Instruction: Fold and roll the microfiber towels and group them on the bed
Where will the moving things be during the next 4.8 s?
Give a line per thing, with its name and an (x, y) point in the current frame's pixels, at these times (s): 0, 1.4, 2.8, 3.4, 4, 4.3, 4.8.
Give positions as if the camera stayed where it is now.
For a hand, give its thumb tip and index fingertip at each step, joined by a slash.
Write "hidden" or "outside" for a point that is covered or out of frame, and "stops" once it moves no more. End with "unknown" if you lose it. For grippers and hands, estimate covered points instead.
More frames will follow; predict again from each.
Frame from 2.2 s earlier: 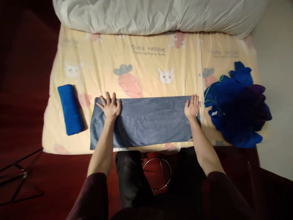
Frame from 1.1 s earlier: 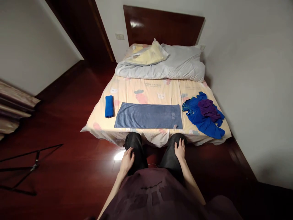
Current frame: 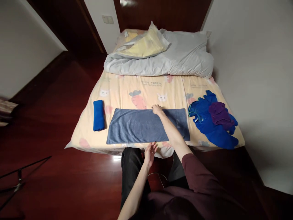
gray-blue microfiber towel: (148, 126) (148, 123) (154, 129) (164, 138) (160, 104) (155, 126) (155, 129)
left hand: (152, 144)/(152, 143) (145, 144)/(146, 147) (99, 94)/(101, 98) (123, 110)/(121, 111) (131, 100)/(128, 98) (138, 141)/(135, 140) (140, 142)/(135, 140)
right hand: (154, 109)/(152, 109) (150, 101)/(151, 100) (199, 95)/(199, 95) (200, 111)/(205, 111) (189, 104)/(190, 105) (171, 138)/(175, 139) (174, 139)/(178, 140)

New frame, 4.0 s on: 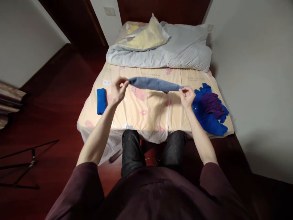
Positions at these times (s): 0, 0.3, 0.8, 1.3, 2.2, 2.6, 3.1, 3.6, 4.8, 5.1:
gray-blue microfiber towel: (153, 84) (151, 111) (151, 113) (151, 113) (151, 111) (151, 109) (151, 109) (151, 109) (151, 114) (150, 114)
left hand: (129, 82)/(127, 82) (136, 123)/(134, 123) (138, 124)/(134, 123) (138, 123)/(135, 124) (136, 97)/(137, 98) (139, 96)/(138, 95) (146, 102)/(143, 97) (145, 116)/(144, 110) (138, 126)/(136, 127) (136, 126)/(135, 129)
right hand: (179, 88)/(181, 90) (166, 122)/(169, 123) (168, 123)/(172, 124) (167, 122)/(170, 122) (163, 97)/(165, 101) (163, 96)/(164, 96) (156, 101)/(157, 96) (157, 115)/(157, 109) (167, 125)/(168, 123) (165, 124)/(168, 127)

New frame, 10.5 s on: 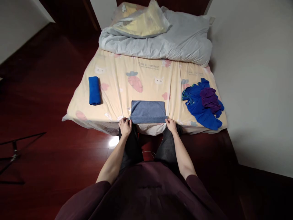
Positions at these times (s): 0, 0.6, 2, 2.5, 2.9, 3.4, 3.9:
left hand: (131, 120)/(131, 121) (135, 123)/(135, 117) (130, 120)/(129, 115) (130, 120)/(132, 116) stops
right hand: (166, 119)/(166, 123) (164, 120)/(163, 117) (166, 118)/(167, 117) (166, 119)/(165, 116) (165, 119)/(164, 116) stops

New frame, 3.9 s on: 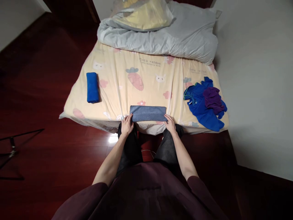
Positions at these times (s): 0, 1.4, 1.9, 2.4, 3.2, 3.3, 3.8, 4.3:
gray-blue microfiber towel: (148, 114) (147, 119) (147, 117) (147, 115) (111, 92) (106, 91) stops
left hand: (133, 123)/(133, 114) (126, 119)/(123, 116) (141, 120)/(140, 124) (140, 110)/(138, 112) (102, 90)/(98, 82) (99, 89)/(95, 83) (97, 87)/(92, 82) (90, 86)/(78, 73)
right hand: (166, 121)/(163, 115) (165, 117)/(166, 116) (156, 121)/(154, 116) (157, 121)/(155, 114) (96, 98)/(103, 93) (90, 97)/(97, 91) (86, 93)/(94, 89) unknown

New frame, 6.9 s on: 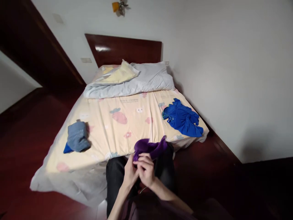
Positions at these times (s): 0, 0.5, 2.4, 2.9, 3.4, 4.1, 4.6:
purple microfiber towel: (150, 149) (122, 174) (91, 198) outside (89, 190) (119, 150) (131, 145)
left hand: (139, 161)/(138, 155) (129, 178)/(132, 172) (19, 211)/(29, 208) unknown
right hand: (140, 160)/(133, 160) (129, 177)/(124, 175) (152, 179)/(150, 184) (158, 196)/(157, 199) (170, 155)/(166, 155) (187, 131)/(185, 130) (173, 113)/(172, 112)

